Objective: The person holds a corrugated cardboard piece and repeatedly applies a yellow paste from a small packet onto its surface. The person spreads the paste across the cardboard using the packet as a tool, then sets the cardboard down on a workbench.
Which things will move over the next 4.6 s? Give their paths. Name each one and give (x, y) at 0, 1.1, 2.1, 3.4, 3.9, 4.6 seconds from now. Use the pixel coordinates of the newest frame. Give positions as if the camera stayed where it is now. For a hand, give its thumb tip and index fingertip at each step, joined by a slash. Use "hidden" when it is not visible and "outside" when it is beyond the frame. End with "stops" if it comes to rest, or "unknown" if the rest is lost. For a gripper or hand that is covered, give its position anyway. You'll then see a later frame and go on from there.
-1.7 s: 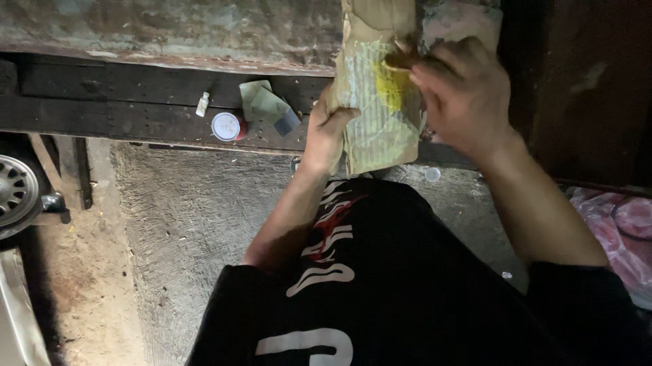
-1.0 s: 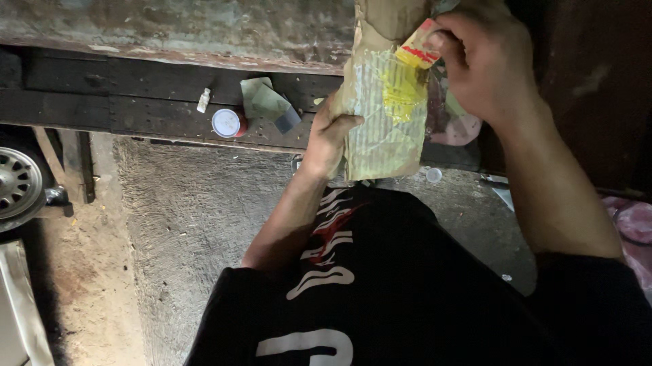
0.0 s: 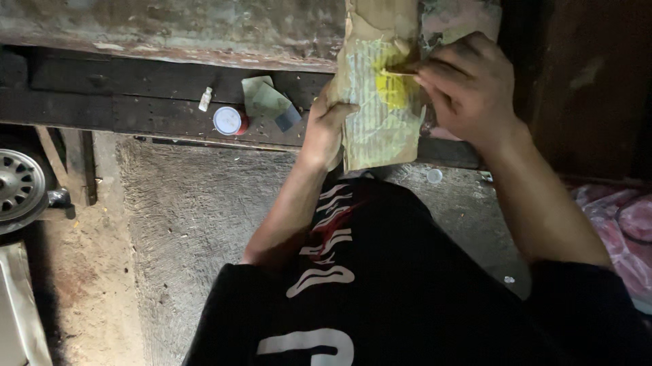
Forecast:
corrugated cardboard piece with yellow paste: (381, 84) (383, 85) (390, 82) (394, 93) (378, 81) (389, 82)
small red and yellow packet spreader: (401, 71) (411, 89) (449, 42) (416, 71) (437, 79) (447, 20)
left hand: (353, 110)/(354, 75) (356, 111)/(359, 73) (357, 108)/(362, 81) (368, 121)/(370, 84) (346, 117)/(350, 74) (358, 113)/(362, 79)
right hand: (414, 71)/(421, 73) (418, 97)/(422, 84) (460, 53)/(465, 37) (424, 84)/(422, 70) (443, 86)/(446, 81) (470, 24)/(463, 10)

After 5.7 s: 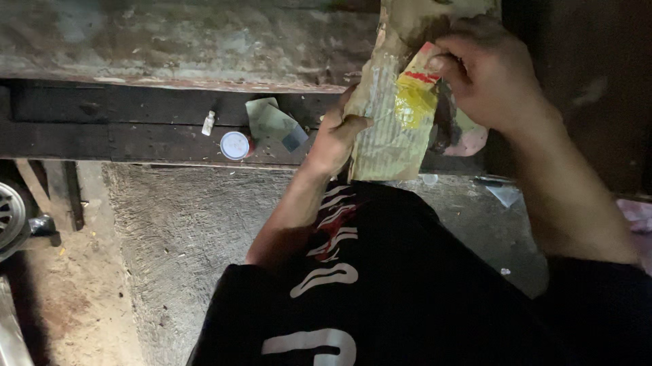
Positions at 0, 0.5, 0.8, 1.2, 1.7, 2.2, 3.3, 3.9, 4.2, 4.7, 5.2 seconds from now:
corrugated cardboard piece with yellow paste: (400, 91) (397, 91) (391, 85) (387, 81) (386, 86) (381, 81) stops
small red and yellow packet spreader: (423, 66) (427, 68) (412, 79) (422, 71) (420, 75) (409, 56) (401, 80) (413, 57) (414, 58) (408, 46) (414, 54)
left hand: (367, 123)/(371, 85) (364, 118)/(368, 81) (361, 113)/(366, 79) (356, 110)/(363, 80) (357, 114)/(360, 84) (353, 108)/(350, 74) (351, 103)/(349, 69) (355, 107)/(355, 77) stops
right hand: (432, 63)/(436, 52) (438, 65)/(448, 59) (423, 86)/(429, 75) (431, 69)/(437, 61) (433, 73)/(437, 68) (424, 62)/(430, 49) (412, 89)/(414, 88) (425, 54)/(426, 46) (430, 60)/(428, 48) (429, 54)/(435, 50) (434, 66)/(432, 61)

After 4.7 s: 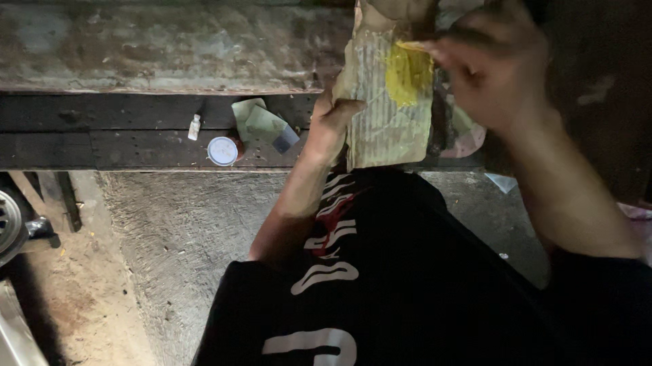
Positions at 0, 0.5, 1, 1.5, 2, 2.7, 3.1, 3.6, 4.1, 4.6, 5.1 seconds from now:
corrugated cardboard piece with yellow paste: (391, 81) (389, 80) (397, 81) (395, 103) (389, 80) (392, 86) (396, 95) (395, 99) (392, 92) (379, 78) (375, 81)
small red and yellow packet spreader: (418, 47) (424, 56) (407, 51) (410, 68) (514, 27) (439, 62) (433, 49) (412, 56) (426, 61) (408, 113) (399, 115)
left hand: (359, 107)/(356, 74) (360, 108)/(358, 77) (368, 108)/(369, 75) (368, 121)/(371, 84) (353, 118)/(354, 75) (348, 118)/(357, 104) (347, 123)/(368, 85) (348, 124)/(374, 108) (346, 120)/(377, 98) (349, 106)/(363, 75) (351, 107)/(352, 68)
right hand: (439, 55)/(446, 51) (445, 67)/(443, 62) (429, 64)/(437, 60) (419, 76)/(424, 73) (544, 38)/(569, 11) (464, 68)/(462, 60) (455, 62)/(462, 58) (429, 68)/(434, 63) (446, 83)/(447, 67) (427, 123)/(418, 117) (408, 129)/(403, 119)

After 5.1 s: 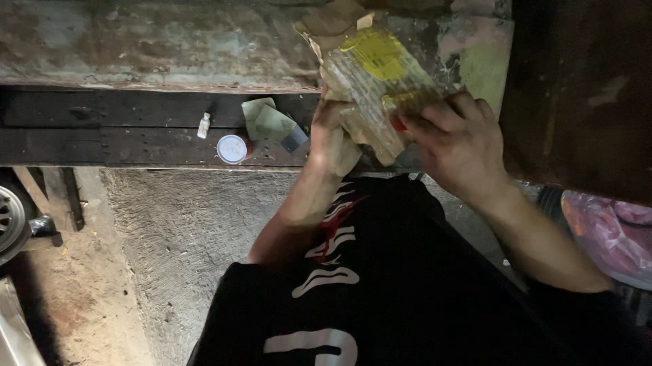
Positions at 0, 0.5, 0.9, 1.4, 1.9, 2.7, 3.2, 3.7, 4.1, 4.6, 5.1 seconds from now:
corrugated cardboard piece with yellow paste: (375, 79) (374, 80) (340, 72) (390, 90) (405, 92) (400, 111) (397, 103) (388, 90) (388, 90) (382, 89) (386, 95)
small red and yellow packet spreader: (399, 114) (401, 121) (431, 111) (470, 65) (445, 57) (422, 49) (414, 57) (432, 46) (427, 41) (410, 69) (422, 35)
left hand: (351, 105)/(352, 65) (338, 103)/(351, 90) (310, 98)/(321, 86) (353, 111)/(358, 101) (365, 115)/(362, 81) (377, 113)/(382, 82) (369, 108)/(374, 87) (359, 100)/(360, 71) (360, 102)/(362, 76) (353, 101)/(353, 70) (359, 102)/(362, 73)
right hand: (408, 128)/(403, 117) (421, 139)/(403, 128) (446, 120)/(440, 116) (489, 79)/(484, 67) (466, 63)/(466, 58) (425, 45)/(430, 40) (425, 55)/(424, 48) (448, 45)/(451, 28) (438, 39)/(438, 29) (412, 65)/(424, 60) (435, 29)/(449, 31)

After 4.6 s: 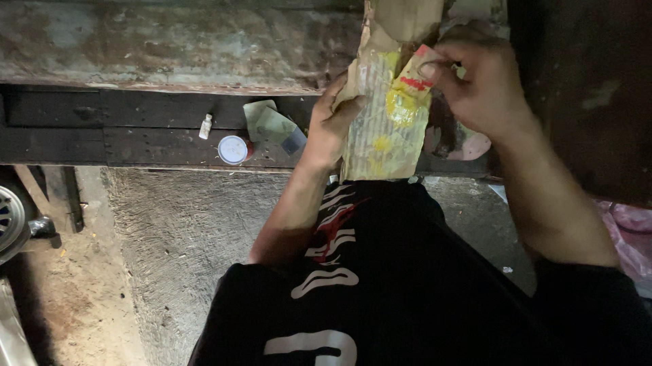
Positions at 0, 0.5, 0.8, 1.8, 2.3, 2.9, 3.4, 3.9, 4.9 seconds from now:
corrugated cardboard piece with yellow paste: (390, 90) (394, 96) (392, 98) (380, 81) (365, 80) (379, 88) (374, 89) (374, 88) (364, 85)
small red and yellow packet spreader: (419, 70) (431, 37) (420, 47) (464, 61) (466, 48) (437, 62) (432, 71) (432, 67) (424, 61)
left hand: (361, 102)/(362, 72) (368, 103)/(371, 74) (368, 104)/(372, 77) (358, 94)/(353, 75) (351, 94)/(346, 79) (363, 97)/(355, 81) (357, 101)/(352, 87) (357, 100)/(352, 87) (348, 99)/(342, 82)
right hand: (421, 66)/(432, 62) (444, 31)/(457, 33) (430, 40)/(432, 37) (485, 62)/(481, 55) (474, 54)/(476, 48) (450, 75)/(450, 70) (441, 89)/(444, 87) (442, 81)/(445, 80) (442, 71)/(443, 65)

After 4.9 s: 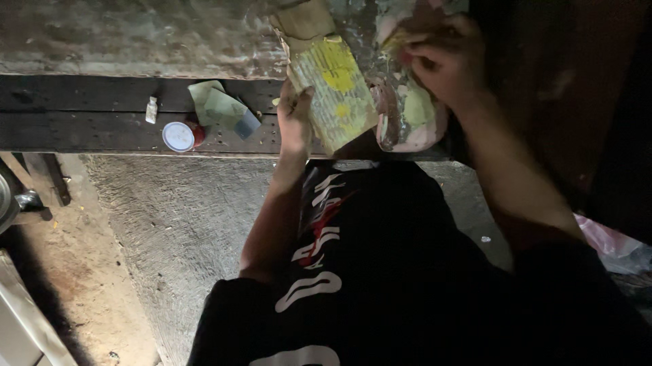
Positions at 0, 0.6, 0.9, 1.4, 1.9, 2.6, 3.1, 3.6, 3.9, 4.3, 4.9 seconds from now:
corrugated cardboard piece with yellow paste: (327, 74) (324, 74) (322, 74) (325, 76) (329, 78) (362, 95) (357, 100) (347, 95) (348, 93) (349, 93) (344, 90)
small red and yellow packet spreader: (395, 46) (388, 45) (400, 44) (401, 48) (410, 51) (392, 70) (379, 89) (364, 93) (374, 78) (385, 71) (378, 89)
left hand: (309, 92)/(302, 70) (304, 93)/(302, 72) (305, 92)/(302, 72) (306, 91)/(305, 74) (310, 93)/(305, 72) (338, 106)/(324, 78) (333, 108)/(330, 72) (327, 103)/(318, 72) (328, 102)/(317, 73) (329, 104)/(316, 73) (327, 103)/(312, 74)
right hand: (417, 58)/(417, 53) (402, 56)/(405, 54) (421, 56)/(421, 53) (429, 60)/(425, 55) (427, 56)/(424, 48) (405, 65)/(405, 56) (391, 83)/(390, 74) (377, 86)/(376, 76) (388, 77)/(394, 65) (401, 69)/(404, 62) (389, 88)/(395, 80)

